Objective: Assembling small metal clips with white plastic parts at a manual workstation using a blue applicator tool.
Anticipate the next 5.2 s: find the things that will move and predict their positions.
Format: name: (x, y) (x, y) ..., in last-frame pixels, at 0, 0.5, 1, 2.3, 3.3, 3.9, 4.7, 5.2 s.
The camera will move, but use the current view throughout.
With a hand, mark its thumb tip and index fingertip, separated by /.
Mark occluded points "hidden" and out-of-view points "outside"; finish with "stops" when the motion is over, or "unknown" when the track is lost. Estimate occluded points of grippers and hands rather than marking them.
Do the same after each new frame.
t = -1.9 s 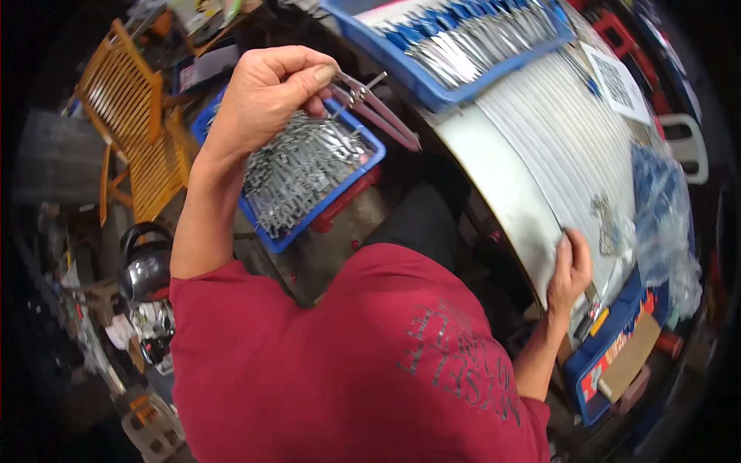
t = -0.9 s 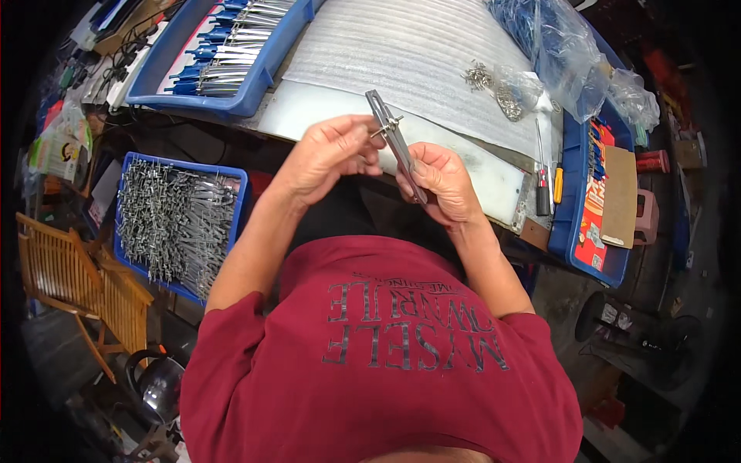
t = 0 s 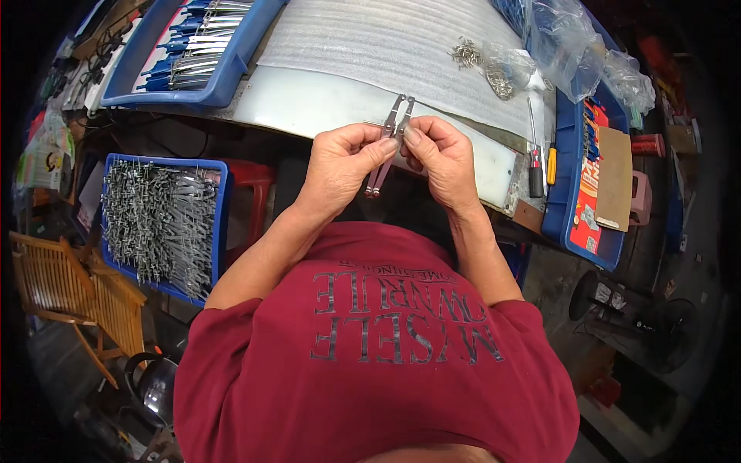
metal drafting compass body: (390, 141) (391, 145) (392, 154) (388, 154) (387, 156) (393, 137) (391, 143) (392, 147)
left hand: (391, 143)/(394, 139) (386, 136)/(392, 129) (388, 145)/(393, 138) (384, 141)/(389, 141) (384, 143)/(389, 144) (386, 149)/(391, 123) (380, 158)/(384, 132) (380, 160)/(386, 136)
right hand: (410, 130)/(400, 129) (404, 138)/(400, 138) (403, 146)/(403, 149) (400, 142)/(401, 152) (401, 143)/(402, 155) (422, 136)/(416, 122) (435, 144)/(424, 135) (431, 141)/(422, 145)

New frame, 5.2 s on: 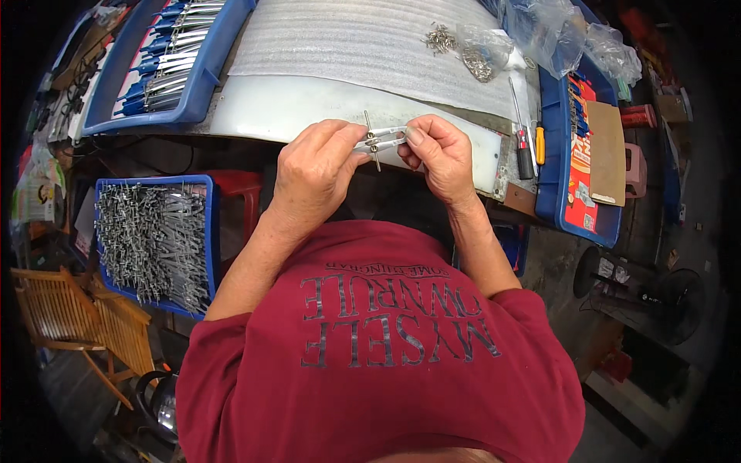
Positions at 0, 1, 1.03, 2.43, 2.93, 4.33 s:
metal drafting compass body: (369, 141) (390, 121) (392, 120) (377, 111) (379, 107) (402, 143)
left hand: (359, 156)/(361, 131) (385, 133)/(383, 115) (385, 132)/(383, 114) (367, 121)/(373, 100) (370, 116)/(373, 98) (389, 156)/(394, 134)
right hand: (409, 132)/(401, 136) (422, 112)/(419, 122) (422, 112)/(419, 121) (501, 26)/(514, 23) (533, 25)/(537, 22) (492, 132)/(477, 129)

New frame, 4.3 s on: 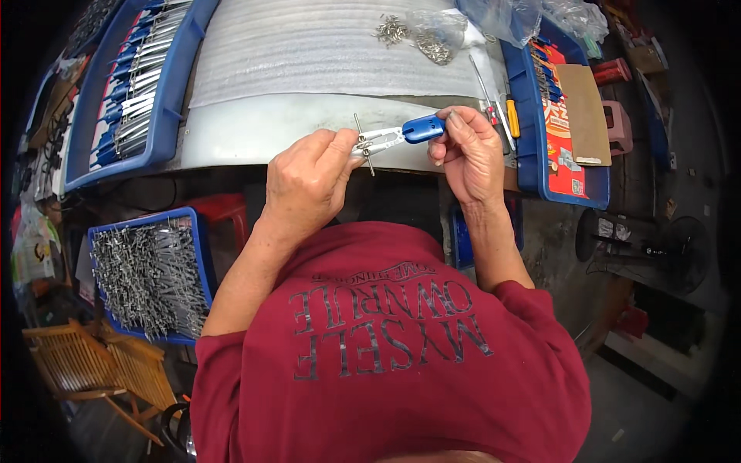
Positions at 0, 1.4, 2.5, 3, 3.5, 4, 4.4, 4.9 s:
metal drafting compass body: (364, 145) (355, 158) (358, 177) (357, 173) (358, 170) stops
blue plastic compass head: (423, 128) (393, 148) (383, 172) (383, 166) (385, 164) (387, 162) stops
left hand: (353, 160)/(353, 137) (352, 170)/(349, 152) (355, 189)/(350, 168) (357, 188)/(351, 163) (359, 185)/(353, 164) (357, 183)/(353, 161) stops
right hand: (455, 116)/(439, 115) (417, 140)/(410, 131) (386, 185)/(383, 156) (388, 182)/(386, 150) (389, 181)/(387, 148) (391, 180)/(390, 147) (393, 177)/(392, 143) (391, 174)/(390, 140)

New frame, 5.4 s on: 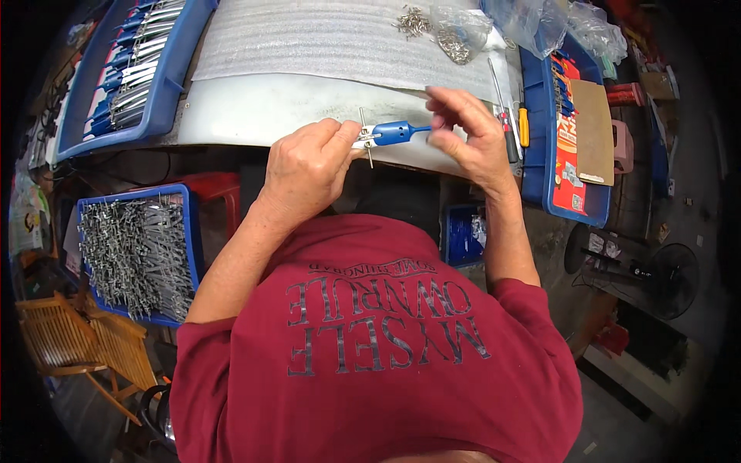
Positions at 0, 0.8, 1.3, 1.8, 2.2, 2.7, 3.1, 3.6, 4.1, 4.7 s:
metal drafting compass body: (361, 139) (351, 108) stops
blue plastic compass head: (393, 133) (376, 101) (378, 99) (376, 101) (376, 101) (377, 102) stops
small metal screw: hidden hidden (424, 41) (384, 88) (388, 91) (388, 98) hidden hidden hidden hidden
left hand: (352, 149)/(356, 127) (339, 118)/(341, 103) (346, 118)/(342, 106) (349, 119)/(341, 106) (344, 119)/(344, 103) (345, 119)/(344, 102) (345, 121)/(345, 104) (347, 120)/(343, 105) (351, 118)/(340, 109) (346, 123)/(345, 107)
right hand: (428, 134)/(429, 92) (437, 43)/(438, 41) (428, 49)/(427, 50) (389, 96)/(389, 94) (394, 95)/(393, 93) (398, 99)/(397, 94) (397, 98)/(401, 93) (390, 99)/(399, 94) (387, 91)/(398, 96) (384, 98)/(394, 95)

